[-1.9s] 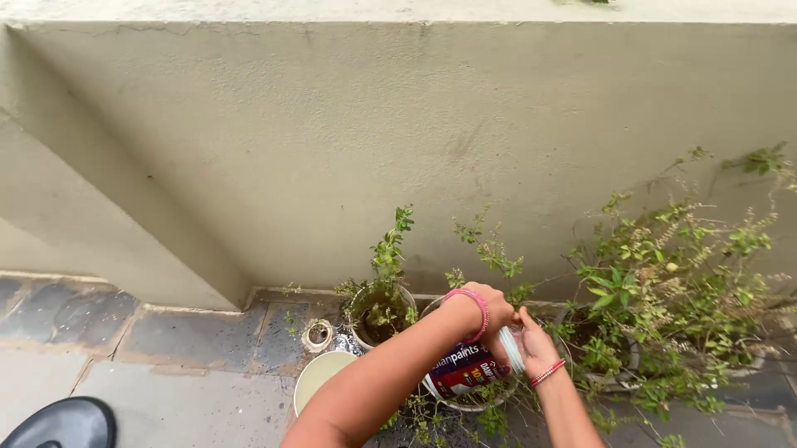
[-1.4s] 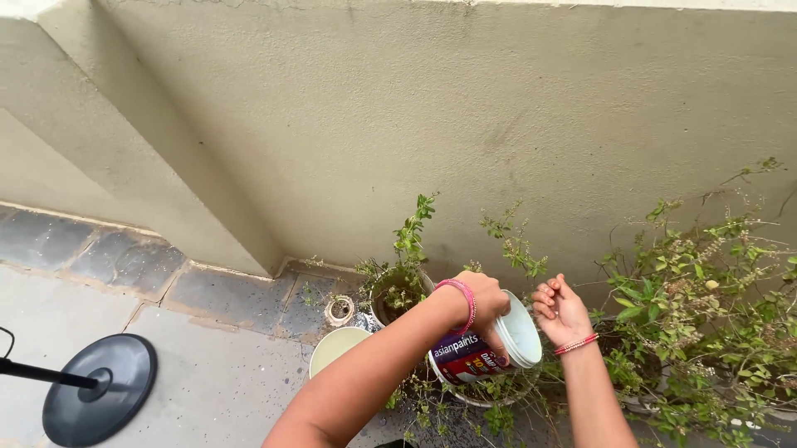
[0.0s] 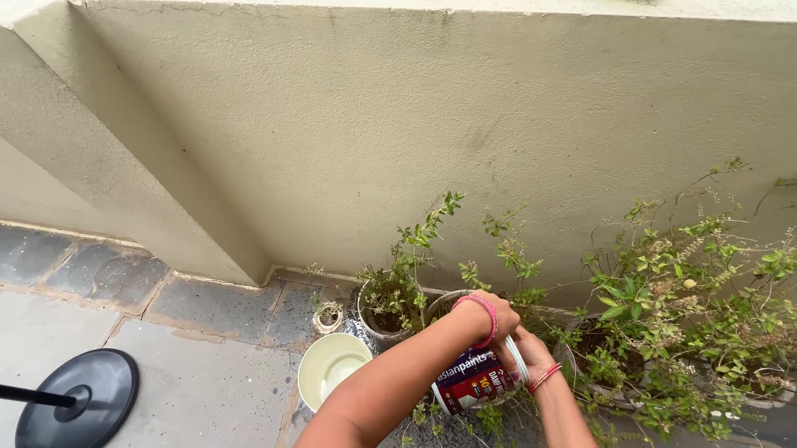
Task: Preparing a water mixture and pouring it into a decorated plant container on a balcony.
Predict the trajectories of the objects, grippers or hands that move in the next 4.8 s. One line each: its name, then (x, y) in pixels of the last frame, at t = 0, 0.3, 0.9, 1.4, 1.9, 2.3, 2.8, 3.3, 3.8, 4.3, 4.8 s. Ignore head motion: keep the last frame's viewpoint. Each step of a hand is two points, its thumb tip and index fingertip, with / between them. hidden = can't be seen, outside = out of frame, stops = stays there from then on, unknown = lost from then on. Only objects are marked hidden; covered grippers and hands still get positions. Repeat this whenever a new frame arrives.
Asian Paints plastic tub: (478, 375) (473, 348) (435, 320) (467, 376) (500, 378) (454, 337) (393, 334) (351, 345) (399, 375) (467, 376) (429, 332)
left hand: (506, 383)/(496, 338) (477, 371)/(456, 329) (440, 348)/(419, 312) (481, 361)/(457, 326) (515, 364)/(489, 334) (460, 365)/(435, 324) (393, 361)/(382, 320) (345, 370)/(342, 327) (411, 354)/(411, 320) (480, 326)/(464, 335) (420, 366)/(417, 323)
right hand: (507, 322)/(492, 327) (527, 298)/(524, 309) (547, 300)/(545, 313) (538, 297)/(524, 301) (529, 295)/(528, 306) (579, 262)/(572, 271) (634, 278)/(615, 286) (548, 288)/(534, 294) (497, 306)/(473, 303) (510, 304)/(505, 313) (522, 275)/(515, 281)

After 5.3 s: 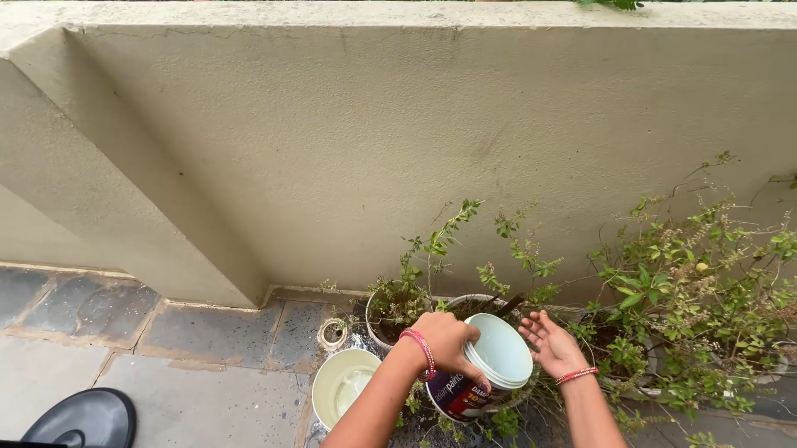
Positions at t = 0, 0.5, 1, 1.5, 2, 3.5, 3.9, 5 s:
Asian Paints plastic tub: (479, 367) (547, 397) (501, 352) (403, 360) (358, 405) (567, 416) (492, 371) (565, 421)
left hand: (484, 394)/(467, 347) (559, 348)/(526, 355) (507, 381)/(477, 342) (405, 390)/(379, 351) (351, 443)/(335, 395) (560, 397)/(529, 371) (503, 400)/(473, 359) (557, 369)/(534, 357)
right hand: (543, 312)/(532, 318) (547, 318)/(543, 333) (579, 278)/(580, 287) (543, 300)/(540, 315) (580, 297)/(560, 312) (571, 312)/(568, 321) (524, 314)/(508, 317) (554, 305)/(553, 322)

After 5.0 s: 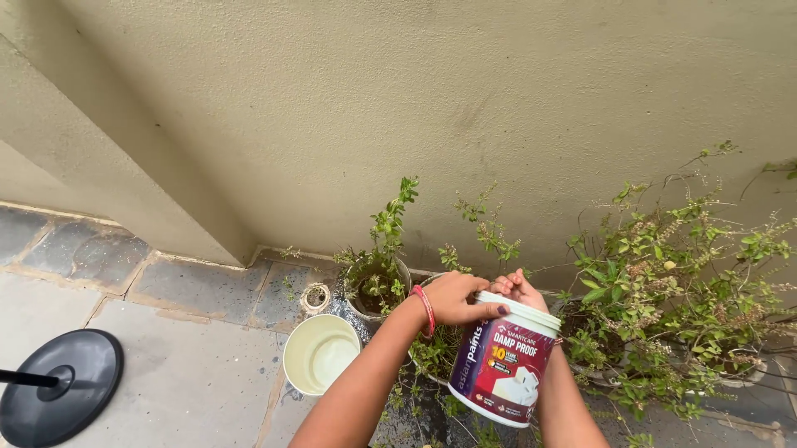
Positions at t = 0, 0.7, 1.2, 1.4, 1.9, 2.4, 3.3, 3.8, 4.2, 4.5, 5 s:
Asian Paints plastic tub: (503, 360) (440, 326) (481, 367) (520, 362) (523, 345) (417, 273) (388, 288) (478, 322) (530, 283) (523, 281) (455, 296)
left hand: (502, 310)/(488, 304) (446, 338)/(414, 309) (481, 327)/(455, 313) (512, 306)/(512, 301) (517, 328)/(500, 304) (417, 300)/(397, 272) (384, 304)/(378, 274) (464, 250)/(465, 285) (482, 230)/(508, 265) (468, 234)/(483, 269) (437, 276)/(421, 280)
right hand: (522, 267)/(517, 282) (563, 226)/(542, 233) (514, 279)/(495, 283) (527, 312)/(513, 300) (538, 280)/(538, 288) (562, 240)/(553, 248) (504, 280)/(493, 287) (538, 341)/(516, 344) (545, 281)/(528, 274) (546, 278)/(529, 274) (513, 267)/(496, 262)

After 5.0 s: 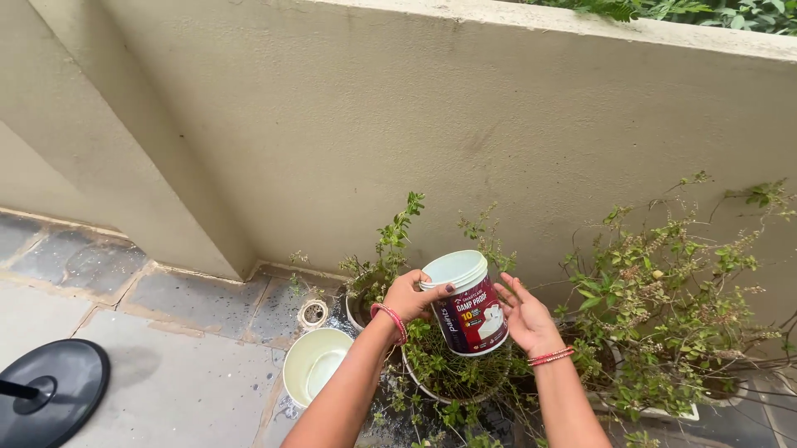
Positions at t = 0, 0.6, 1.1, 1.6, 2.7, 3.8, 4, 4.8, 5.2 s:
Asian Paints plastic tub: (466, 304) (278, 304) (245, 339) (295, 378) (319, 393) (259, 331) (273, 322) (433, 353) (453, 322)
left hand: (449, 285)/(432, 289) (269, 312)/(253, 303) (241, 373)/(227, 326) (259, 427)/(256, 396) (293, 426)/(293, 376) (240, 364)/(227, 310) (248, 350)/(253, 338) (459, 365)/(450, 339) (462, 348)/(446, 329)
right hand: (516, 279)/(500, 276) (295, 300)/(321, 261) (254, 370)/(263, 355) (296, 397)/(301, 388) (317, 407)/(320, 400) (270, 367)/(275, 358) (277, 361)/(284, 351) (493, 311)/(477, 311) (549, 260)/(543, 269)

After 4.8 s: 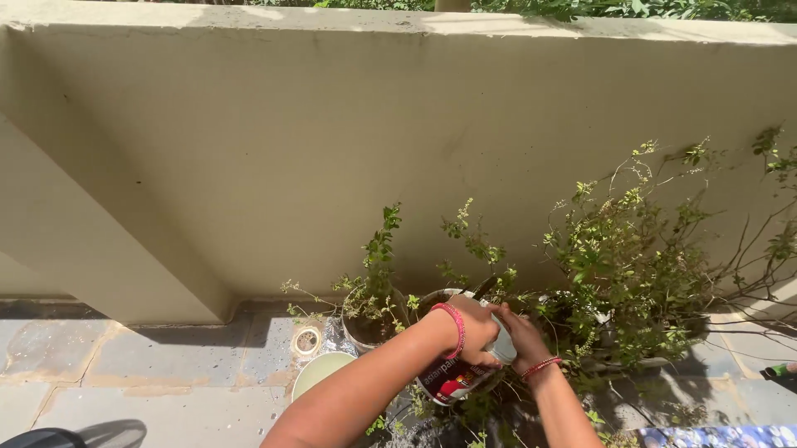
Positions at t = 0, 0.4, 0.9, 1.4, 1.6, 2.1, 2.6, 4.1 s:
Asian Paints plastic tub: (463, 361) (475, 325) (451, 332) (497, 362) (504, 343) (478, 339) (505, 329) (457, 319)
left hand: (493, 366)/(476, 342) (491, 349)/(469, 334) (473, 353)/(449, 338) (532, 364)/(505, 339) (532, 359)/(506, 336) (502, 352)/(478, 332) (536, 342)/(507, 318) (481, 342)/(450, 323)
right hand: (504, 305)/(487, 308) (543, 244)/(540, 254) (555, 232)/(547, 239) (519, 298)/(512, 302) (532, 295)/(534, 298) (511, 280)/(502, 284) (527, 278)/(521, 287) (537, 232)/(529, 244)

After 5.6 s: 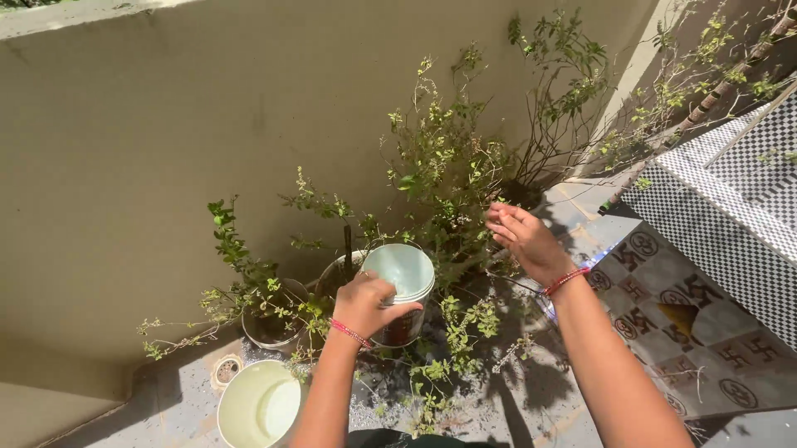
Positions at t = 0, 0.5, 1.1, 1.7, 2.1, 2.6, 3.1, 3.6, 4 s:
Asian Paints plastic tub: (397, 294) (452, 234) (504, 170) (530, 143) (509, 129) (523, 140) (514, 134) (513, 115) (557, 120)
left hand: (416, 308)/(386, 299) (471, 242)/(437, 237) (540, 155)/(503, 149) (557, 117)/(517, 119) (536, 121)/(499, 122) (549, 109)/(513, 113) (533, 123)/(504, 120) (506, 163)/(472, 124) (476, 226)/(458, 205)
right hand: (503, 213)/(492, 208) (519, 178)/(503, 177) (506, 120)/(488, 132) (472, 143)/(470, 142) (480, 78)/(480, 88) (491, 110)/(475, 123) (517, 84)/(489, 108) (511, 116)/(496, 109) (535, 120)/(513, 123)

